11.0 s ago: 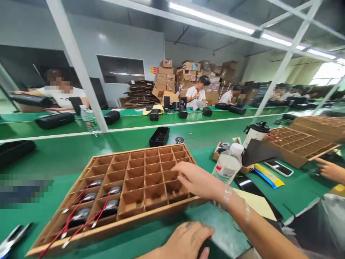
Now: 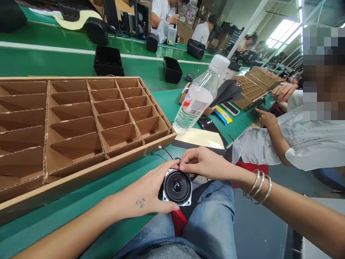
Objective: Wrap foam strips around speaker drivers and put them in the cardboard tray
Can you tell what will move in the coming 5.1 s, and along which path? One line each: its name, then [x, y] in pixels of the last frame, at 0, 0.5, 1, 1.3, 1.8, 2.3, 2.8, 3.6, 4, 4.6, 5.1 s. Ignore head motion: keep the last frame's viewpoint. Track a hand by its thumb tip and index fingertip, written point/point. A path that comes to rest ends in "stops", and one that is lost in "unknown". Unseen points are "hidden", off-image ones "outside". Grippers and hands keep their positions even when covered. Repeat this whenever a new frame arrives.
black speaker driver with square metal frame: [177, 188] [177, 188] [177, 185] [176, 182] [174, 176] stops
thin black foam strip: [188, 176] [187, 175] [181, 166] [187, 167] [207, 165] [212, 173] [213, 191] [217, 165] [212, 156] [209, 155] [209, 172]
left hand: [175, 207]/[181, 164] [176, 205]/[181, 163] [175, 200]/[180, 168] [176, 195]/[176, 171] [172, 187]/[179, 160] [174, 186]/[181, 161] [173, 184]/[183, 163] [169, 196]/[183, 157] [168, 187]/[176, 161] [173, 189]/[175, 161] [173, 188]/[178, 159]
right hand: [180, 168]/[182, 171] [180, 168]/[180, 172] [182, 167]/[181, 174] [191, 171]/[195, 178] [240, 168]/[235, 172] [252, 191]/[243, 192] [249, 224]/[249, 232] [259, 176]/[252, 176] [257, 155]/[254, 156] [245, 152]/[242, 155] [241, 186]/[239, 188]

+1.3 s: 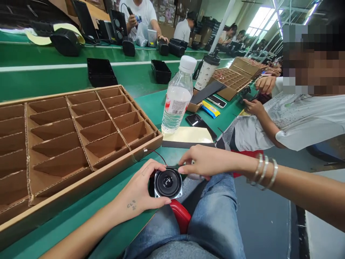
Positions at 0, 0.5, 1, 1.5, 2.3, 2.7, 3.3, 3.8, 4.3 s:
black speaker driver with square metal frame: [168, 183] [166, 178] stops
thin black foam strip: [176, 167] [195, 162] [201, 169] [203, 186] [203, 161] [198, 153] [196, 152] [199, 168] [200, 182]
left hand: [169, 196]/[166, 173] [164, 189]/[168, 162] [166, 188]/[171, 163] [165, 186]/[173, 164] [163, 198]/[172, 158] [161, 190]/[166, 163] [167, 190]/[166, 163] [166, 189]/[169, 161] [166, 187]/[173, 161]
right hand: [180, 171]/[185, 177] [224, 160]/[222, 164] [238, 180]/[231, 182] [238, 212]/[240, 219] [239, 165]/[233, 166] [235, 146]/[233, 148] [227, 144]/[225, 147] [229, 177]/[227, 179] [227, 200]/[225, 206]

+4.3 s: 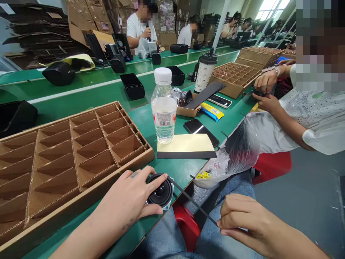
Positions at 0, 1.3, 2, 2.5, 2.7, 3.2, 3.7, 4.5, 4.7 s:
thin black foam strip: [193, 201] [194, 185] [188, 214] [183, 195] [177, 177] [174, 176] [174, 182] [176, 196] [175, 201]
left hand: [158, 205]/[166, 175] [159, 210]/[163, 176] [161, 207]/[170, 178] [169, 202]/[166, 167] [163, 200]/[160, 164] [152, 211]/[157, 178] [152, 213]/[158, 179] [150, 212]/[164, 180] [151, 211]/[167, 182]
right hand: [223, 228]/[221, 234] [230, 196]/[228, 201] [211, 250]/[211, 256] [207, 217]/[206, 225] [205, 194]/[204, 198] [201, 176]/[201, 177] [201, 190]/[201, 194] [193, 220]/[193, 222] [188, 227]/[187, 230]

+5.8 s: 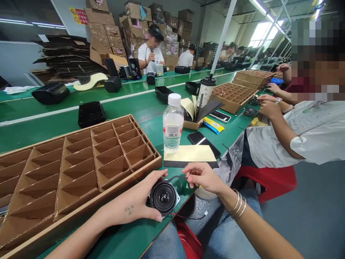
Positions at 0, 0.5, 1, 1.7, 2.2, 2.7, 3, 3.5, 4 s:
thin black foam strip: [174, 178] [167, 177] [171, 178] [175, 182] [176, 185] [178, 188] [178, 191] [177, 197] [178, 202]
left hand: [161, 218]/[165, 171] [163, 226]/[162, 179] [160, 215]/[161, 187] [160, 216]/[165, 182] [160, 215]/[168, 184] [161, 215]/[171, 185] [163, 217]/[171, 186] [167, 216]/[173, 189] [168, 216]/[177, 193]
right hand: [185, 180]/[183, 174] [172, 167]/[173, 166] [184, 172]/[185, 174] [188, 181]/[188, 182] [187, 188]/[188, 190] [187, 195]/[187, 197] [184, 197]/[185, 198] [182, 197]/[181, 202] [179, 199]/[179, 202]

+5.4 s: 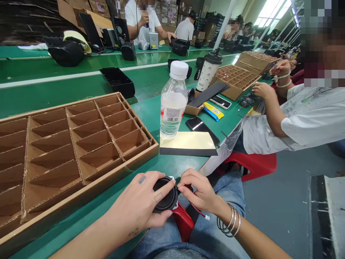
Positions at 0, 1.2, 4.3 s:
black speaker driver with square metal frame: [165, 195] [165, 196] [173, 181]
thin black foam strip: [176, 191] [175, 195] [182, 179]
left hand: [164, 205]/[174, 181] [163, 206]/[174, 176] [180, 157]/[176, 163]
right hand: [181, 186]/[178, 189] [178, 154]/[169, 152] unknown

